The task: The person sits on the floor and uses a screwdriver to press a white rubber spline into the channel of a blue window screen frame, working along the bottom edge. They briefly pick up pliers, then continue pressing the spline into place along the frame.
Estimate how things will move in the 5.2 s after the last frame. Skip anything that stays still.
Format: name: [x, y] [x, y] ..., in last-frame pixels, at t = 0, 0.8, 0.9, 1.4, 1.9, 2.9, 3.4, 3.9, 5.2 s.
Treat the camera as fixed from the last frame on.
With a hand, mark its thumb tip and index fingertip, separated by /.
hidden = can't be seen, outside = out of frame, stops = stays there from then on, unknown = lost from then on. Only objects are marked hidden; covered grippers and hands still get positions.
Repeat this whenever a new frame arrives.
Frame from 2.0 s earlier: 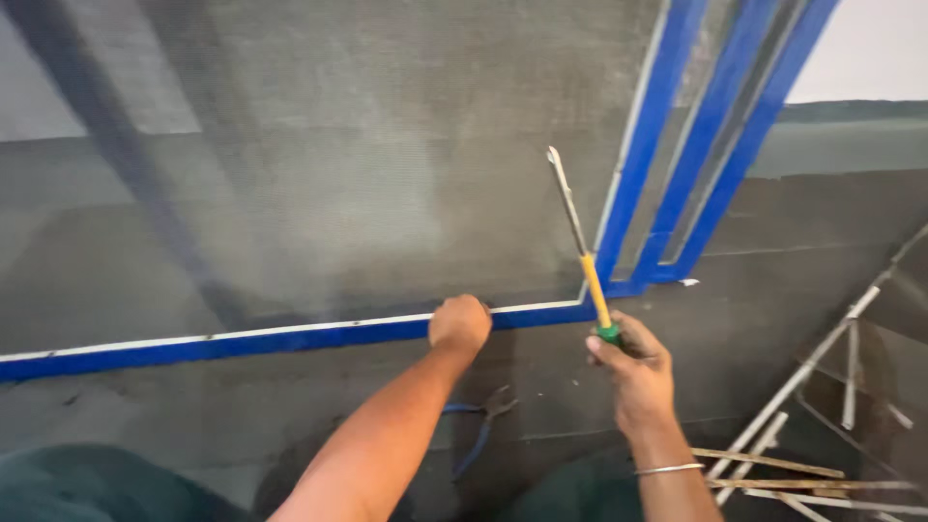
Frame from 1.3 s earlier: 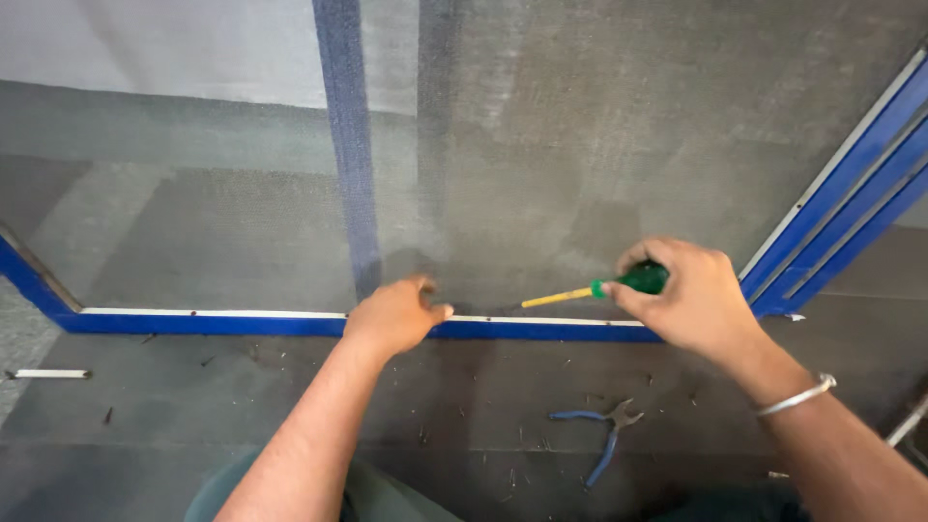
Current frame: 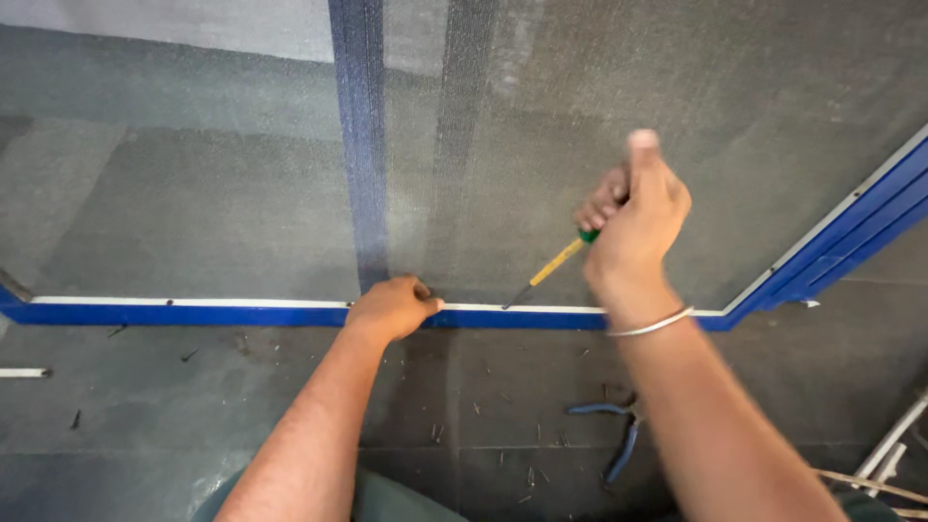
green and yellow screwdriver: [561, 258] [565, 250] [558, 250] [551, 259] [550, 228] [530, 264] [550, 259] [556, 264] [560, 229]
right hand: [625, 119]/[619, 178] [668, 133]/[623, 172] [659, 136]/[619, 181] [617, 145]/[603, 166] [595, 80]/[588, 139] [522, 164]/[565, 200] [563, 155]/[600, 209] [608, 152]/[599, 213] [635, 88]/[605, 153]

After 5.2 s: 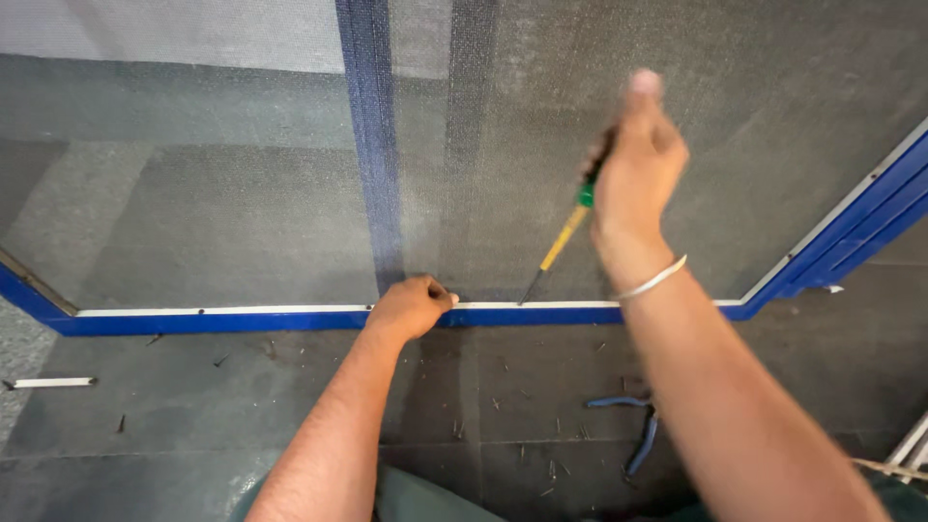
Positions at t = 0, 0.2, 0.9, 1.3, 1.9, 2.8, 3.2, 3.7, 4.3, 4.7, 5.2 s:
green and yellow screwdriver: [568, 229] [556, 256] [560, 228] [552, 233] [543, 250] [572, 222] [585, 232] [599, 248] [613, 264] [581, 298] [623, 251]
left hand: [457, 298]/[441, 295] [456, 298]/[442, 297] [456, 297]/[440, 295] [455, 297]/[440, 295] [464, 295]/[448, 291] [490, 307]/[476, 296] [497, 315]/[485, 298] [502, 317]/[487, 299] [513, 327]/[505, 303] [523, 332]/[519, 306] [523, 331]/[524, 305]
right hand: [640, 86]/[612, 152] [596, 130]/[592, 193] [591, 84]/[597, 153] [558, 101]/[578, 167] [575, 115]/[546, 176] [587, 155]/[592, 125] [623, 203]/[637, 190] [640, 231]/[623, 208] [652, 271]/[684, 255] [636, 290]/[647, 261] [661, 219]/[665, 210]

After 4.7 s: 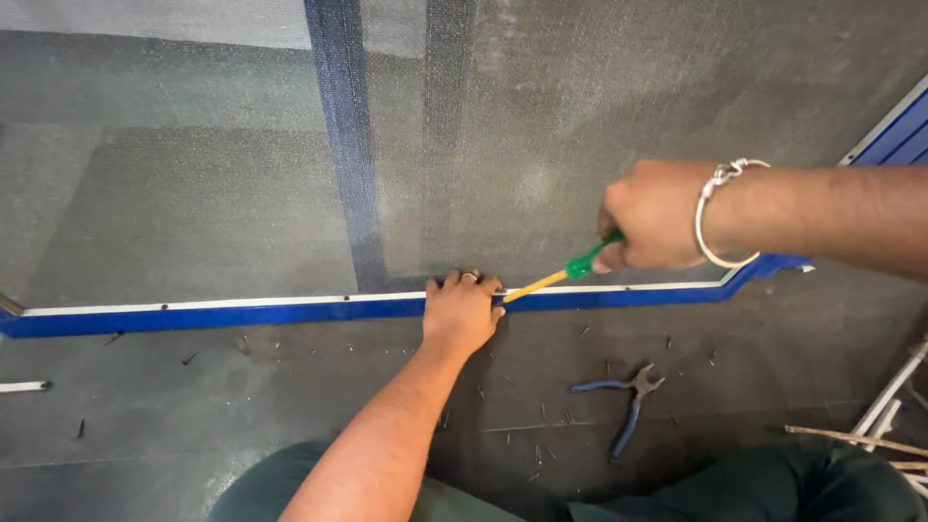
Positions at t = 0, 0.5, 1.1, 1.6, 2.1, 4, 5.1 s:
green and yellow screwdriver: [554, 278] [596, 230] [650, 311] [630, 316] [608, 320] [594, 315] [600, 313]
blue-framed mesh screen: [406, 149] [406, 149] [406, 149] [406, 149] [406, 149] [449, 104] [525, 104]
left hand: [498, 315]/[494, 288] [499, 314]/[499, 287] [489, 298]/[483, 287] [498, 295]/[479, 291] [497, 286]/[478, 290] outside unknown
right hand: [609, 269]/[620, 239] [634, 196]/[638, 187] [726, 297]/[719, 288] [705, 301]/[692, 298] [686, 304]/[671, 306] [673, 297]/[658, 300] [676, 289]/[660, 290]

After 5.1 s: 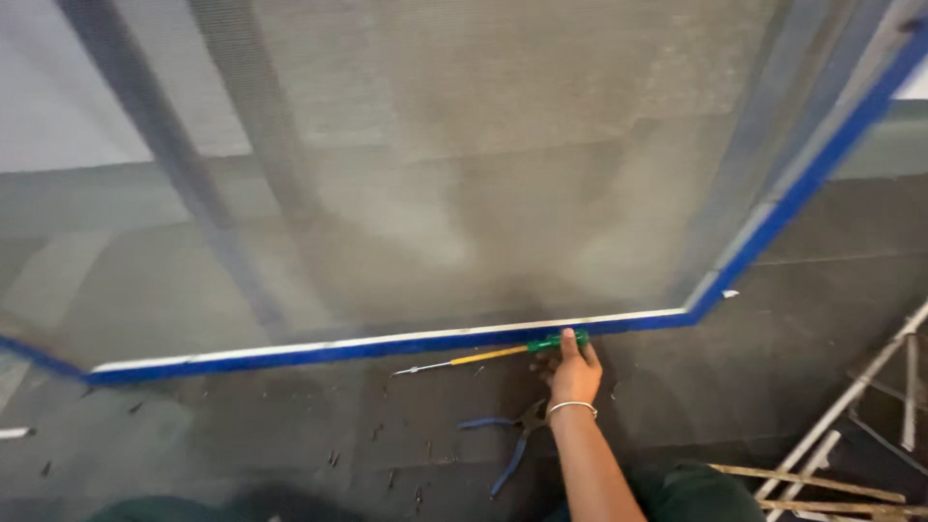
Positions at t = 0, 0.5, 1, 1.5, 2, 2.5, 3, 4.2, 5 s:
green and yellow screwdriver: [500, 354] [508, 351] [507, 355] [570, 337] [519, 309] [503, 298] [486, 294] [474, 290] [487, 285]
blue-framed mesh screen: [420, 174] [525, 180] [502, 198] [426, 218] stops
right hand: [568, 326]/[561, 328] [578, 327]/[571, 330] [576, 325]/[570, 328] [657, 291]/[633, 293] [594, 246]/[577, 272] [550, 226]/[544, 250] [518, 179]/[526, 230] [483, 183]/[498, 229] [509, 194]/[513, 224]

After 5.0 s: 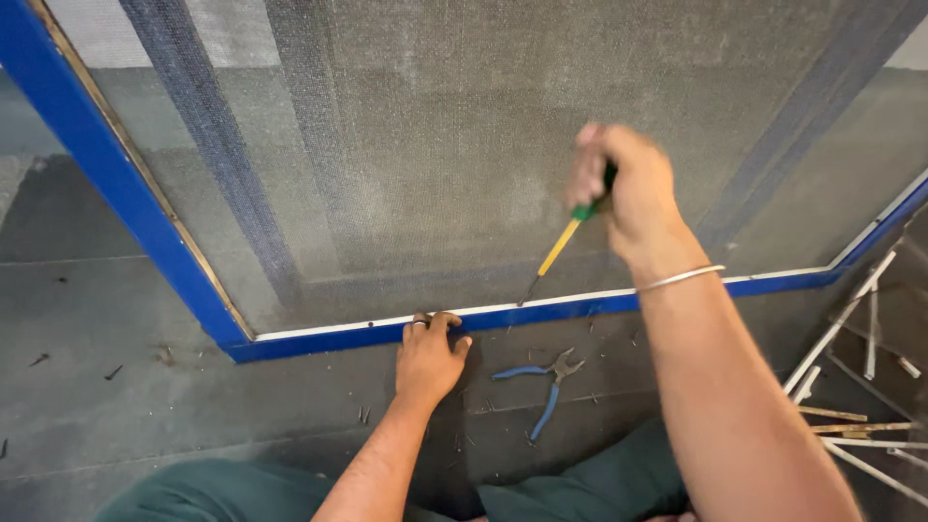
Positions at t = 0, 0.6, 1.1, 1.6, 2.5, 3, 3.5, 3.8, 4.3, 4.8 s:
green and yellow screwdriver: [566, 235] [564, 245] [548, 241] [594, 237] [555, 249] [570, 232] [590, 231] [584, 234] [599, 244] [618, 244]
left hand: [467, 344]/[454, 321] [468, 342]/[455, 321] [468, 342]/[455, 321] [469, 342]/[455, 320] [469, 341]/[454, 321] [467, 339]/[455, 321] [465, 341]/[454, 323] [466, 341]/[454, 323] [499, 335]/[491, 311] [518, 310]/[504, 304]
right hand: [604, 135]/[601, 169] [612, 117]/[614, 173] [570, 140]/[582, 185] [650, 120]/[641, 165] [584, 123]/[591, 175] [611, 143]/[609, 159] [643, 161]/[652, 151] [662, 185]/[641, 163] [688, 195]/[669, 182] [691, 199]/[677, 183]

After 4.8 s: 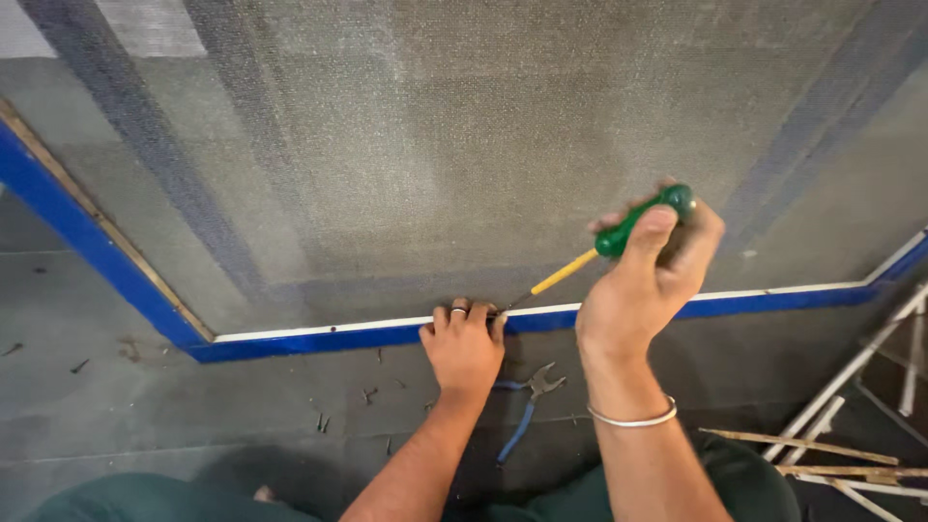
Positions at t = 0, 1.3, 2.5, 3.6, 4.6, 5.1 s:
green and yellow screwdriver: [584, 260] [313, 274] [322, 300] [251, 247] [282, 246] [249, 257]
left hand: [501, 318]/[487, 311] [322, 338]/[327, 314] [328, 335]/[327, 310] [336, 356]/[342, 312] [346, 354]/[346, 314] [350, 354]/[350, 317]
right hand: [667, 211]/[660, 188] [391, 191]/[379, 227] [408, 239]/[397, 285] [275, 145]/[272, 186] [303, 84]/[311, 144] [229, 87]/[289, 167]

